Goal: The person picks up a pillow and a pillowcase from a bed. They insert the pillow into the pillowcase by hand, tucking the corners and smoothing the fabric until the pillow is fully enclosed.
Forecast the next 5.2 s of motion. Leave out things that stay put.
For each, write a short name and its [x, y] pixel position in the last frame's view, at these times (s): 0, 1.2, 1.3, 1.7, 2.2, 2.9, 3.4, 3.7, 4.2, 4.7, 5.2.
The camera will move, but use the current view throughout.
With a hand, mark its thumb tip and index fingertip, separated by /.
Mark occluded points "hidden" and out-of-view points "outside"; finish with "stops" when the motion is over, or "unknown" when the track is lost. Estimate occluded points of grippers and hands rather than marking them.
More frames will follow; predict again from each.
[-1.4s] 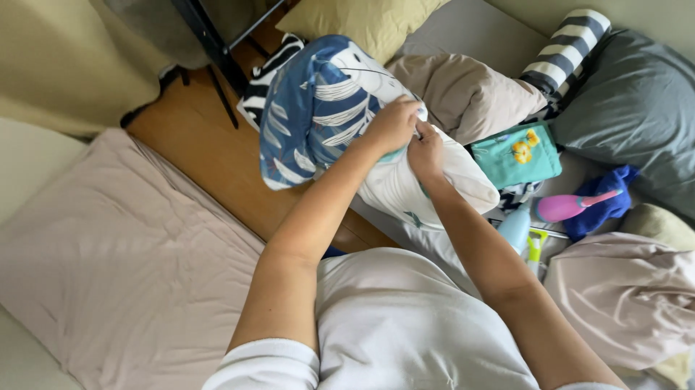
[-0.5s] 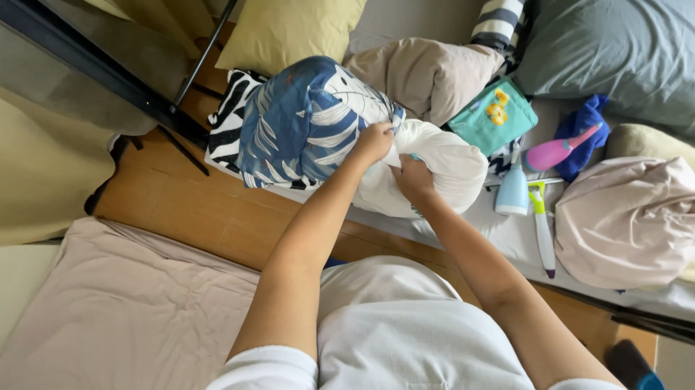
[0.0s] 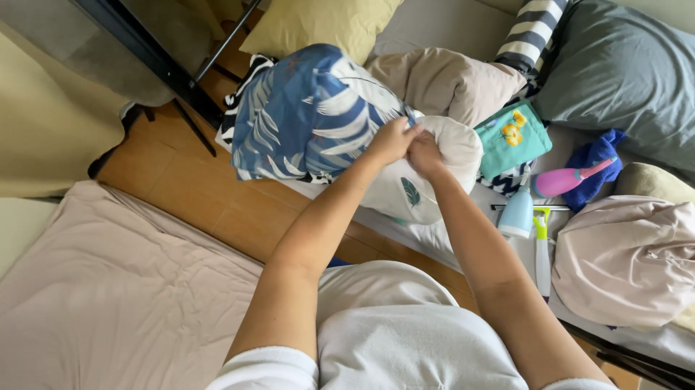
blue leaf-print pillowcase: [309, 114] [330, 66] [330, 65] [338, 54] [342, 53] [319, 65] [316, 52] [324, 63] [306, 66] [302, 66] [289, 81]
white pillow with teal feather print: [418, 171] [435, 118] [436, 118] [441, 101] [448, 111] [415, 141] [406, 125] [389, 143] [377, 134] [375, 143] [382, 173]
left hand: [421, 127]/[415, 135] [389, 103]/[390, 100] [386, 97]/[387, 95] [389, 99]/[387, 97] [389, 96]/[388, 94] [402, 108]/[403, 107] [355, 114]/[356, 109] [321, 127]/[317, 113] [315, 141]/[312, 127] [310, 122]/[313, 118] [372, 90]/[377, 91]
right hand: [402, 140]/[398, 139] [428, 68]/[421, 70] [429, 71]/[424, 69] [386, 137]/[412, 106] [393, 133]/[405, 114] [399, 120]/[393, 112] [377, 106]/[370, 112] [385, 111]/[379, 114] [318, 172]/[340, 135] [336, 159]/[346, 146] [368, 126]/[371, 117]

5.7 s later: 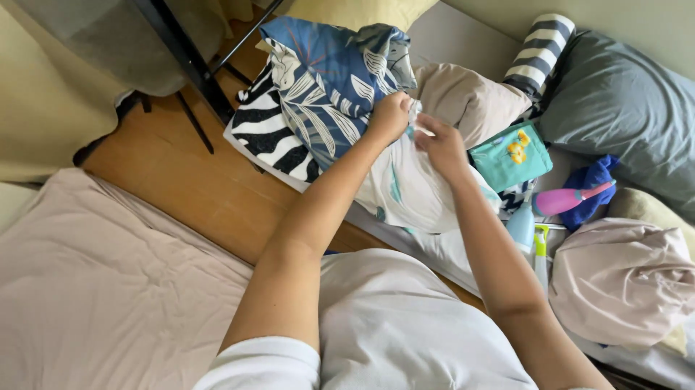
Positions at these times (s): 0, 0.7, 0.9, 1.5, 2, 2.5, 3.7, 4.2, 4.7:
blue leaf-print pillowcase: [335, 87] [343, 85] [341, 85] [332, 108] [330, 104] [324, 97] [315, 115] [312, 114] [322, 120]
white pillow with teal feather print: [413, 184] [431, 169] [424, 171] [422, 176] [420, 177] [424, 151] [396, 187] [394, 190] [399, 192]
left hand: [411, 100]/[411, 102] [422, 100]/[421, 102] [433, 104]/[435, 105] [409, 146]/[403, 142] [366, 150]/[367, 148] [373, 138]/[373, 138] [363, 175]/[351, 164] [365, 153]/[359, 150] [374, 166]/[368, 168]
right hand: [417, 133]/[418, 121] [424, 142]/[418, 138] [423, 135]/[418, 137] [417, 121]/[408, 126] [416, 128]/[413, 126] [381, 152]/[382, 159] [398, 125]/[387, 128] [400, 123]/[390, 125] [408, 124]/[404, 123]

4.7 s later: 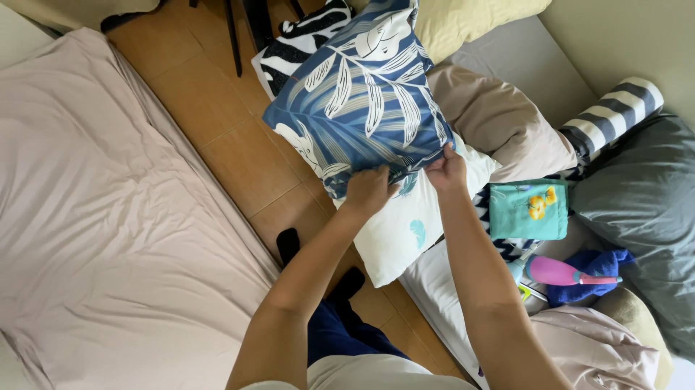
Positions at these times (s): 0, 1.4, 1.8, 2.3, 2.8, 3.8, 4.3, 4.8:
blue leaf-print pillowcase: [361, 100] [365, 101] [386, 98] [412, 109] [373, 131] [380, 135] [372, 138] [368, 143]
white pillow with teal feather print: [404, 208] [438, 199] [420, 215] [428, 240] [416, 249] [416, 245] [407, 253] [406, 255]
left hand: [390, 173]/[384, 172] [406, 146]/[401, 146] [443, 188]/[457, 173] [439, 226]/[453, 215] [397, 226]/[413, 219] [402, 196]/[403, 189] [411, 194]/[401, 198] [410, 184]/[408, 180]
right hand: [447, 141]/[442, 139] [455, 152]/[454, 149] [448, 162]/[446, 155] [469, 176]/[467, 161] [446, 188]/[441, 191] [482, 187]/[445, 198] [476, 183]/[463, 176] [457, 187]/[440, 189]

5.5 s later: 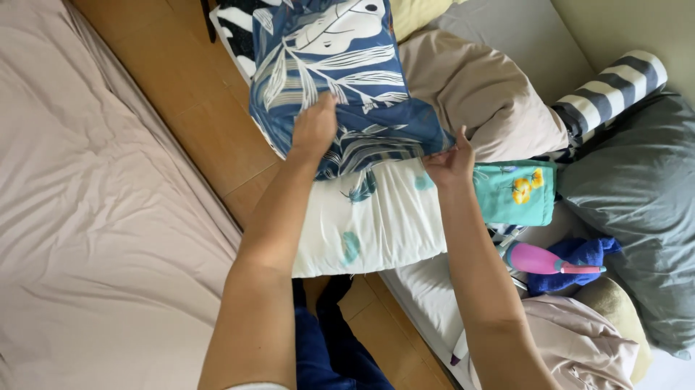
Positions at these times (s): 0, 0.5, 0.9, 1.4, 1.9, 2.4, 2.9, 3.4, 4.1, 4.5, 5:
blue leaf-print pillowcase: [339, 92] [350, 93] [348, 86] [350, 92] [391, 103] [368, 143] [377, 163] [376, 182] [329, 151] [316, 166] [291, 153]
white pillow with teal feather print: [369, 211] [372, 217] [379, 213] [388, 213] [447, 229] [469, 257] [465, 255] [448, 239] [431, 243] [426, 246] [397, 247]
left hand: [333, 105]/[331, 104] [322, 173]/[321, 168] [334, 183]/[335, 168] [345, 174]/[346, 164] [407, 173]/[405, 168] [450, 191]/[439, 189] [445, 203]/[440, 195] [464, 228]/[460, 225] [423, 179]/[421, 174] [432, 187]/[418, 190] [378, 155]/[372, 148]
right hand: [459, 126]/[445, 134] [445, 136]/[447, 132] [367, 195]/[394, 169] [388, 195]/[401, 157] [484, 212]/[494, 188] [499, 241]/[509, 226] [474, 234]/[487, 212] [449, 196]/[450, 186] [426, 222]/[428, 193] [420, 222]/[464, 184] [394, 223]/[399, 214]

